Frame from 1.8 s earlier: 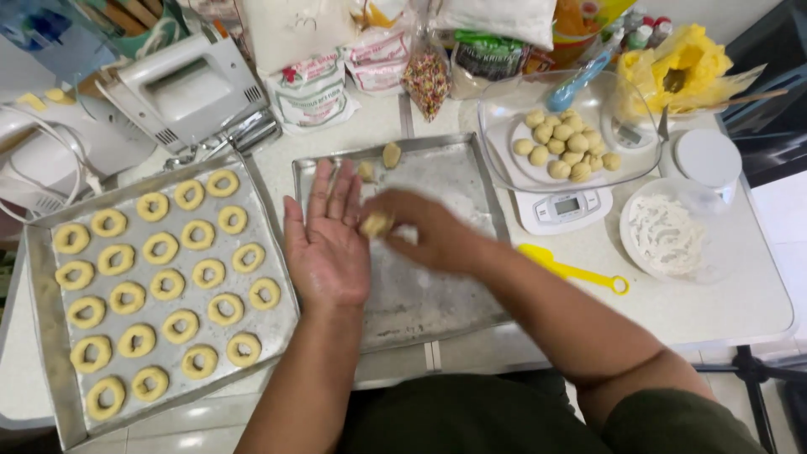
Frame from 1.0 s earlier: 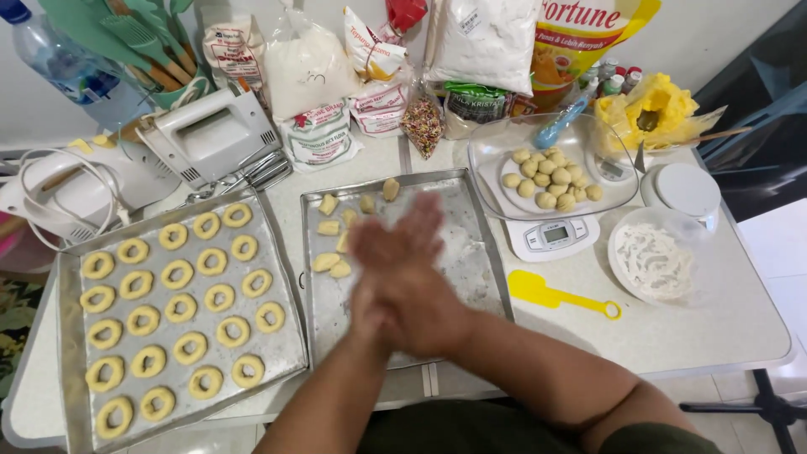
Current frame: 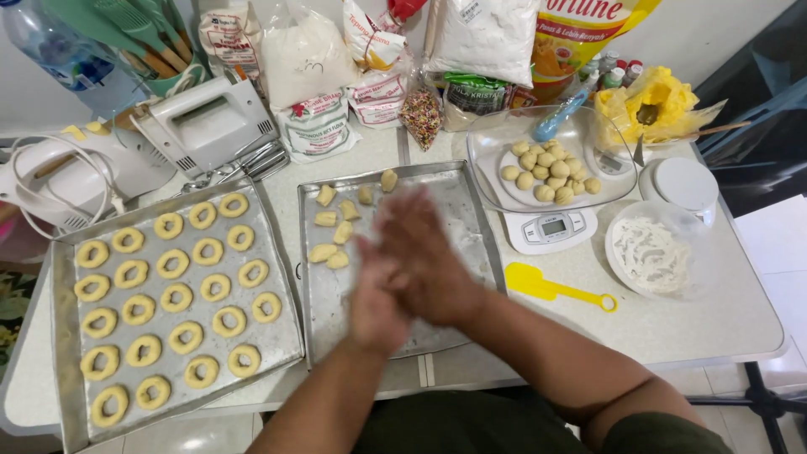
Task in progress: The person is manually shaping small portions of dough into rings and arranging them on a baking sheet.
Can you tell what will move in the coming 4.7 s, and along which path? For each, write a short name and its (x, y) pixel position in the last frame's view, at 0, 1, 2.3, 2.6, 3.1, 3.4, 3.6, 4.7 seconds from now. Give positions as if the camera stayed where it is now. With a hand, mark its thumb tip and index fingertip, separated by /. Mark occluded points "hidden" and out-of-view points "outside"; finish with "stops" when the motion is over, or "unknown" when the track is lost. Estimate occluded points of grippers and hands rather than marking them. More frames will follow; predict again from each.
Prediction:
small dough piece: (388, 180) (388, 180) (348, 223) hidden hidden hidden hidden hidden
left hand: (364, 232)/(412, 195) (333, 235)/(393, 180) (262, 218)/(302, 174) (392, 241)/(420, 214) (381, 223)/(430, 192) (369, 241)/(421, 219) (366, 237)/(410, 188) (238, 226)/(296, 166)
right hand: (376, 288)/(351, 239) (381, 294)/(359, 242) (352, 237)/(338, 204) (362, 257)/(345, 204) (369, 312)/(352, 241) (401, 272)/(385, 219) (363, 351)/(339, 297) (474, 203)/(470, 190)

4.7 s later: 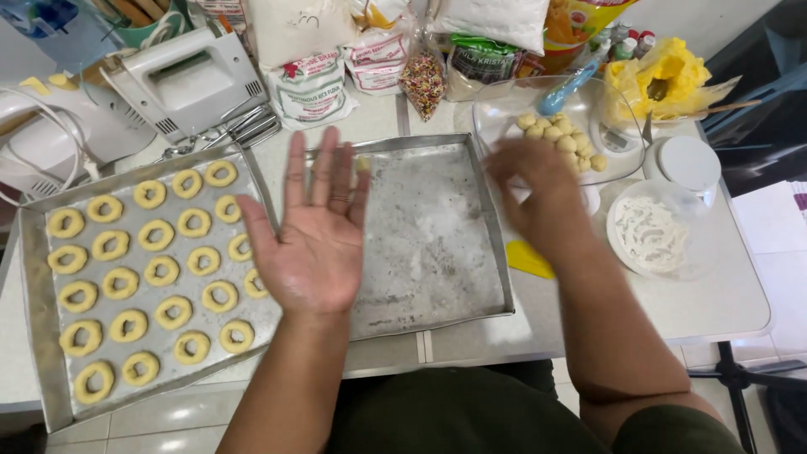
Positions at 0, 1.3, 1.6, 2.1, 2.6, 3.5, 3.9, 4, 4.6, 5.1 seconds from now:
small dough piece: (362, 165) hidden hidden hidden (380, 269) hidden hidden hidden hidden hidden
left hand: (236, 198)/(298, 133) (328, 206)/(384, 162) (384, 230)/(439, 188) (386, 243)/(412, 177) (304, 193)/(381, 131) (191, 215)/(244, 143) (202, 216)/(256, 153) (205, 215)/(256, 156) (391, 225)/(417, 181) (356, 232)/(402, 199)
right hand: (487, 179)/(484, 165) (365, 256)/(340, 190) (409, 253)/(375, 185) (390, 310)/(358, 216) (368, 352)/(332, 306) (448, 148)/(440, 120) (358, 188)/(328, 182) (348, 182)/(340, 181) (401, 209)/(367, 141) (373, 271)/(359, 218)

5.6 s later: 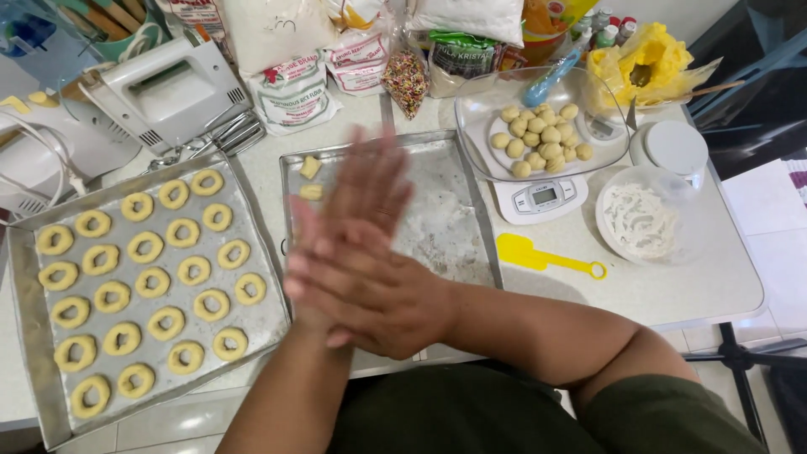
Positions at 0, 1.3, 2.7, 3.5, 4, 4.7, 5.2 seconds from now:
left hand: (280, 225)/(356, 139) (241, 203)/(327, 127) (191, 219)/(227, 170) (322, 209)/(374, 156) (318, 254)/(338, 190) (338, 216)/(402, 165) (327, 242)/(345, 187)
right hand: (338, 333)/(308, 263) (339, 318)/(305, 285) (324, 208)/(330, 192) (332, 346)/(282, 291) (339, 289)/(293, 244) (341, 324)/(291, 279) (348, 304)/(310, 245)

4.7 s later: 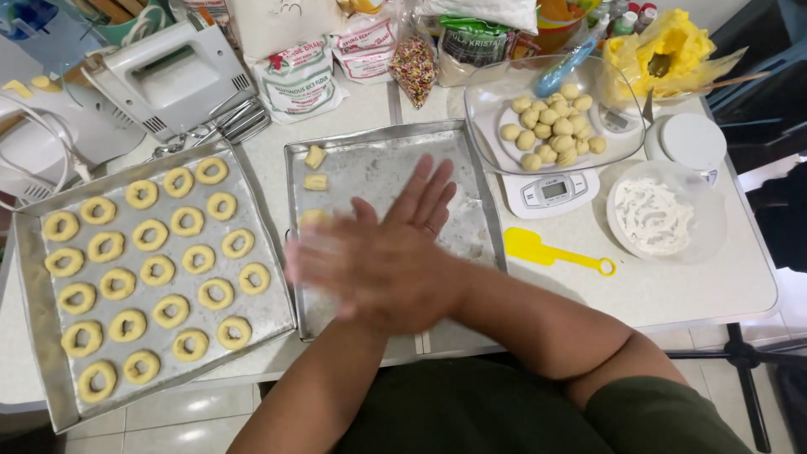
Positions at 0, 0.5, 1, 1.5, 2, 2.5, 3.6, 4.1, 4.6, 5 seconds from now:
small dough piece: (317, 183) (317, 183) (317, 183) (317, 183) (317, 183) (313, 162) hidden hidden hidden hidden
left hand: (344, 205)/(411, 154) (333, 231)/(352, 175) (263, 197)/(348, 130) (238, 196)/(305, 131) (165, 217)/(214, 152) (193, 207)/(231, 158) (326, 241)/(352, 181) (346, 227)/(413, 165) (293, 205)/(364, 148) (287, 210)/(362, 156)
right hand: (345, 314)/(296, 268) (353, 294)/(316, 234) (351, 285)/(316, 234) (411, 248)/(390, 249) (370, 164)/(332, 156) (313, 176)/(302, 160) (345, 368)/(288, 315) (357, 295)/(324, 235) (358, 273)/(335, 212) (371, 281)/(340, 213)

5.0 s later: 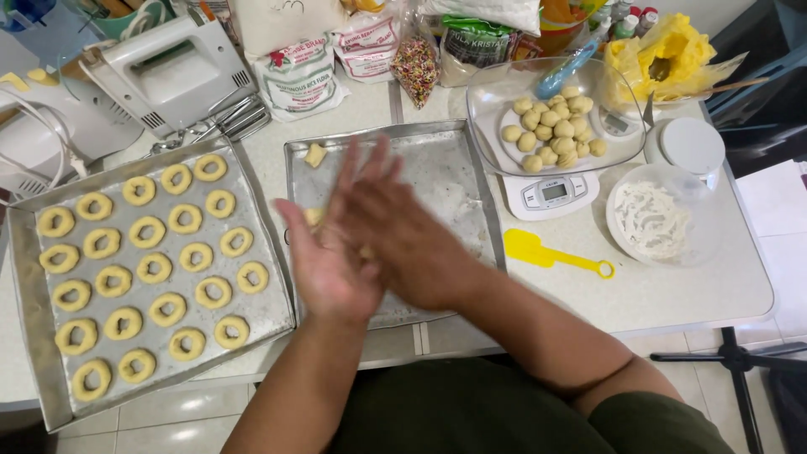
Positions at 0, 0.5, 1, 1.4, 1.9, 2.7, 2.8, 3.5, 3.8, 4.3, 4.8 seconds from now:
left hand: (285, 206)/(361, 152) (173, 223)/(225, 144) (194, 227)/(242, 166) (210, 212)/(248, 164) (293, 214)/(355, 161) (299, 216)/(362, 171) (279, 209)/(333, 140) (308, 217)/(381, 169) (319, 211)/(389, 158) (179, 209)/(232, 134) (125, 235)/(166, 161)
right hand: (370, 279)/(339, 210) (526, 102)/(521, 93) (325, 167)/(300, 148) (319, 169)/(302, 145) (332, 252)/(300, 207) (362, 280)/(329, 208) (349, 340)/(305, 280) (378, 252)/(353, 172) (357, 298)/(317, 231) (505, 134)/(514, 106) (306, 238)/(314, 206)

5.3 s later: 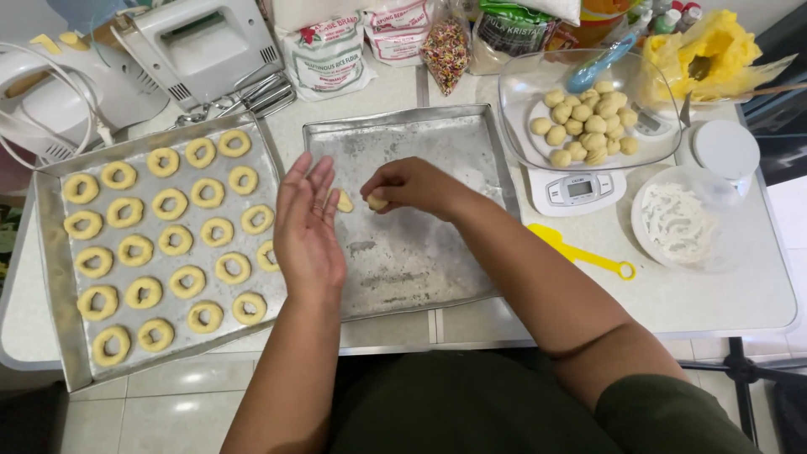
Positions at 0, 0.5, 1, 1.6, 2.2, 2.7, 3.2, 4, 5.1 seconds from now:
small dough piece: (377, 201) (495, 130) (457, 192) (459, 190) (458, 188) (461, 192) (465, 194) (458, 191) (535, 146)
small dough piece: (343, 201) (362, 202) (376, 203) (373, 197) hidden hidden hidden hidden (421, 166)
left hand: (302, 184)/(303, 155) (353, 225)/(345, 188) (362, 221)/(374, 206) (364, 195)/(371, 199) (366, 191)/(370, 198) (373, 191)/(377, 199) (375, 189)/(377, 196) (371, 194)/(373, 201) (416, 157)/(418, 146)
right hand: (372, 193)/(364, 191) (481, 148)/(481, 116) (460, 184)/(448, 181) (458, 188)/(448, 187) (454, 186)/(445, 185) (457, 189)/(447, 187) (461, 191)/(452, 197) (451, 193)/(447, 192) (530, 146)/(527, 128)

